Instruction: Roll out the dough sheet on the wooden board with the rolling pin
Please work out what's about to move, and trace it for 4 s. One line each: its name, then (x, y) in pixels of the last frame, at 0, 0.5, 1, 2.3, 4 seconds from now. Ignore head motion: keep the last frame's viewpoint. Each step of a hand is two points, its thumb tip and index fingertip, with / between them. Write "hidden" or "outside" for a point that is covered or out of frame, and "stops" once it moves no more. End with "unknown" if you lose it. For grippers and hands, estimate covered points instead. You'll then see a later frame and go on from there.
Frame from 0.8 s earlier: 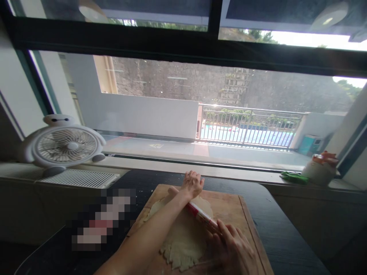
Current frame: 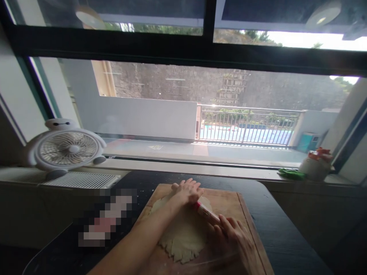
wooden rolling pin with red and white label: (205, 212) (203, 213) (204, 216) (204, 212) (198, 216)
left hand: (204, 189)/(201, 187) (200, 191)/(198, 192) (203, 190)/(199, 191) (205, 185)/(201, 185) (189, 192)/(188, 196)
right hand: (219, 227)/(218, 217) (220, 235)/(214, 222) (221, 237)/(218, 222) (224, 236)/(221, 222) (221, 240)/(216, 227)

